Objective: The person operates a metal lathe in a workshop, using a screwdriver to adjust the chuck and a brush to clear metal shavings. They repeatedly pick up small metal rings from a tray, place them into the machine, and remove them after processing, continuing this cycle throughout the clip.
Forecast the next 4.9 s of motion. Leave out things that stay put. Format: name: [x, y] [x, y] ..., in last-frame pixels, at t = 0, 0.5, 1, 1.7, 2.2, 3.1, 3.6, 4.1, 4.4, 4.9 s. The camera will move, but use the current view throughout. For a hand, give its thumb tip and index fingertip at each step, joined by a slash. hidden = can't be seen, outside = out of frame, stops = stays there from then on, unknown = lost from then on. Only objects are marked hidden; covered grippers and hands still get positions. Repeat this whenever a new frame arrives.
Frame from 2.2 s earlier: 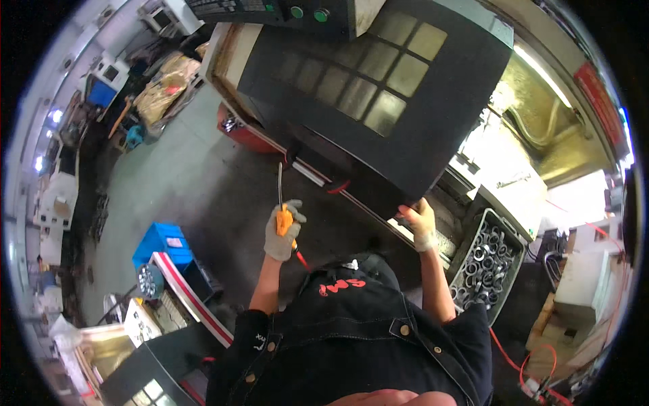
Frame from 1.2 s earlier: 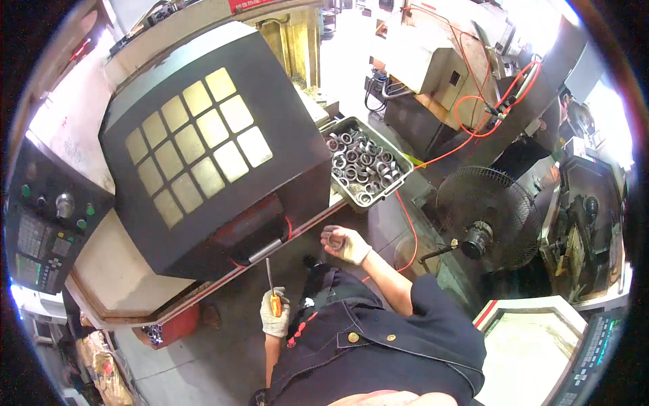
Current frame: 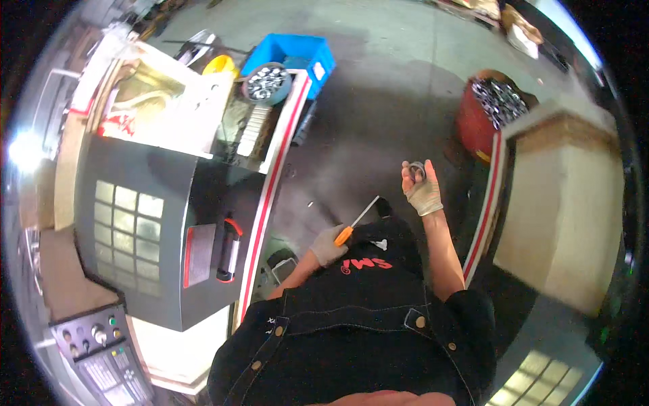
orange air blow gun: [345, 234] [333, 224] [279, 236] [246, 271] [215, 256] [191, 242] [193, 249] [197, 254] [200, 254] [203, 258]
gray sliding lathe door: [157, 233] [157, 233] [157, 233] [130, 275] [155, 309] stops
large metal ring: [416, 171] [343, 140] [212, 132] [198, 196] [194, 235] [152, 212] [174, 219] [155, 216] [144, 213] [150, 214]
left hand: [347, 245]/[348, 231] [338, 231]/[333, 221] [284, 237]/[276, 228] [250, 265]/[242, 258] [218, 250]/[212, 250] [193, 239]/[190, 239] [196, 245]/[192, 245] [199, 249]/[195, 249] [201, 249]/[198, 250] [205, 252]/[202, 253]
right hand: [431, 161]/[421, 174] [347, 129]/[345, 136] [212, 130]/[213, 137] [187, 220]/[191, 231] [188, 230]/[195, 239] [157, 222]/[151, 214] [182, 227]/[174, 222] [149, 233]/[138, 224] [150, 223]/[145, 216] [153, 222]/[150, 217]

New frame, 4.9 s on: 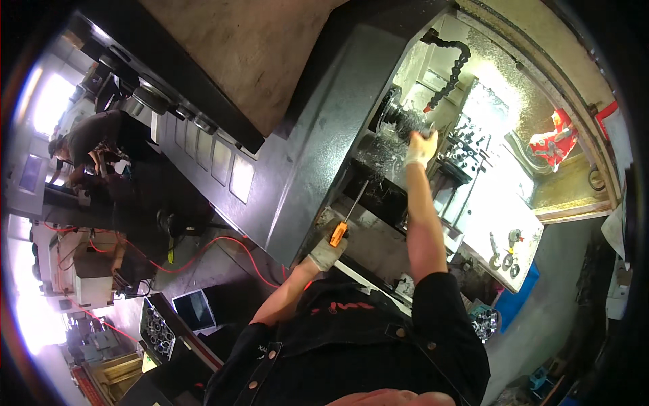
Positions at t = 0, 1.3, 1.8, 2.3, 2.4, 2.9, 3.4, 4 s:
orange air blow gun: [339, 232] [374, 237] [372, 232] [375, 246] [373, 244] [368, 240] [370, 238] [356, 232]
large metal ring: [427, 130] hidden [420, 261] [420, 246] [415, 246] [400, 246] [399, 247] [405, 253]
clump of metal shavings: [409, 125] [402, 249] [393, 252] [393, 258] [390, 256] [382, 249] [382, 251] [377, 245]
left hand: [345, 243]/[345, 233] [381, 249]/[386, 222] [380, 246]/[384, 226] [382, 255]/[385, 234] [379, 254]/[382, 233] [376, 249]/[372, 232] [379, 241]/[375, 231] [364, 239]/[360, 222]
right hand: [414, 131]/[423, 126] [422, 255]/[421, 240] [406, 271]/[413, 256] [407, 257]/[411, 253] [401, 256]/[408, 250] [383, 260]/[390, 249] [382, 256]/[387, 244] [396, 259]/[400, 252]

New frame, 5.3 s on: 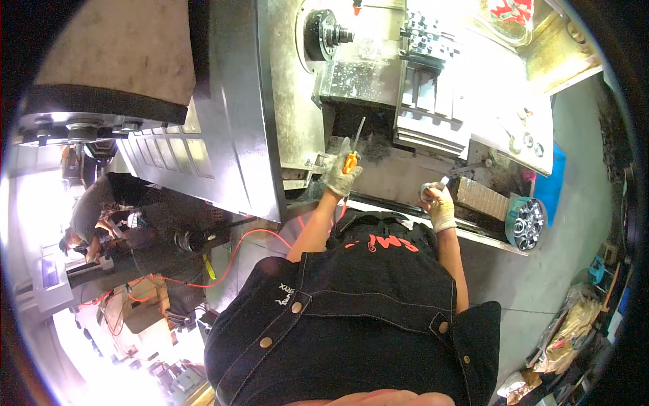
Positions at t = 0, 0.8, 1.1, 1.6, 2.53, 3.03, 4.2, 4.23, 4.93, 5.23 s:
orange air blow gun: [351, 161] [361, 182] [354, 139] [356, 97] [416, 210] [417, 213] [413, 208] [414, 208] [397, 180] [357, 179]
large metal ring: [443, 183] [436, 186] [433, 180] [420, 163] [470, 184] [489, 196] hidden hidden hidden hidden
machined metal ring: [426, 193] [420, 196] [421, 198] [418, 192] [460, 201] [473, 207] hidden hidden hidden hidden
small metal ring: hidden hidden hidden hidden hidden hidden hidden hidden [468, 157] [391, 105]
left hand: [359, 167]/[351, 146] [363, 192]/[360, 186] [360, 140]/[353, 135] [364, 102]/[355, 99] [414, 219]/[415, 207] [413, 222]/[416, 211] [413, 217]/[415, 203] [413, 218]/[415, 204] [401, 189]/[401, 174] [363, 181]/[357, 167]
right hand: [431, 188]/[432, 184] [425, 191]/[426, 188] [426, 182]/[423, 183] [418, 170]/[409, 171] [461, 198]/[461, 185] [478, 200]/[477, 197] [530, 218]/[532, 216] [531, 219]/[533, 218] [478, 161]/[469, 151] [401, 97]/[392, 94]

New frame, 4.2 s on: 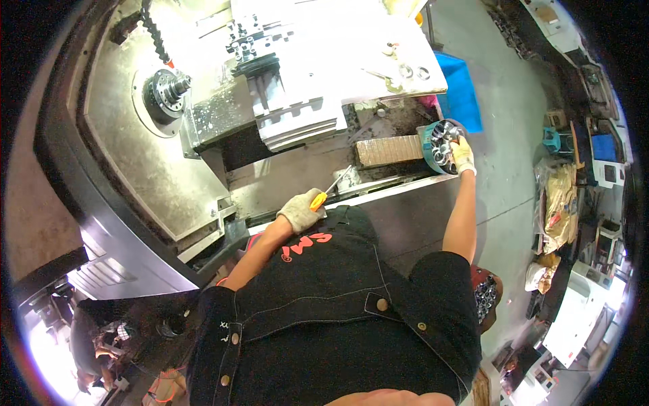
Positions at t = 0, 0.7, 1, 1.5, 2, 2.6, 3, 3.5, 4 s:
orange air blow gun: [319, 201] [286, 188] [249, 210] [221, 183] [205, 137] [215, 146] [223, 106] [219, 95] [222, 154]
small metal ring: hidden [342, 128] [243, 127] [225, 135] [223, 123] [217, 104] [214, 98] [210, 90] [207, 83]
left hand: [323, 210]/[319, 196] [294, 194]/[287, 181] [254, 209]/[244, 200] [226, 183]/[217, 178] [209, 141]/[202, 142] [220, 150]/[213, 147] [226, 113]/[224, 113] [222, 102]/[219, 103] [228, 157]/[223, 155]
right hand: [449, 140]/[451, 138] [351, 126]/[341, 120] [245, 116]/[241, 115] [221, 122]/[220, 126] [220, 113]/[218, 112] [216, 91]/[216, 95] [224, 109]/[219, 109] [229, 115]/[226, 115] [207, 76]/[208, 75]

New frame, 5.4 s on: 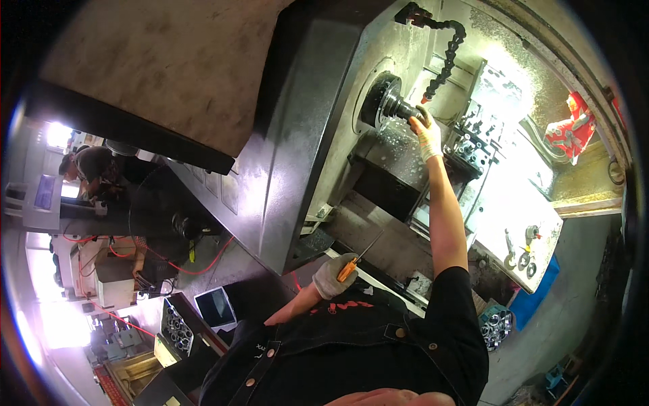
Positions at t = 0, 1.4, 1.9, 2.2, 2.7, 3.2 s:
orange air blow gun: [348, 270] [217, 185] [215, 180] [238, 190] [221, 241] [340, 337]
gray sliding lathe door: [259, 198] [259, 198] [259, 198] [259, 198] [243, 186] [298, 250]
left hand: [356, 274]/[355, 256] [212, 185]/[213, 168] [219, 192]/[211, 167] [233, 200]/[233, 177] [237, 251]/[226, 225] [339, 348]/[350, 335]
right hand: [411, 117]/[416, 105] [424, 102]/[417, 104] [414, 119]/[423, 116] [337, 235]/[334, 222] [308, 262]/[315, 247] [372, 317]/[382, 301]

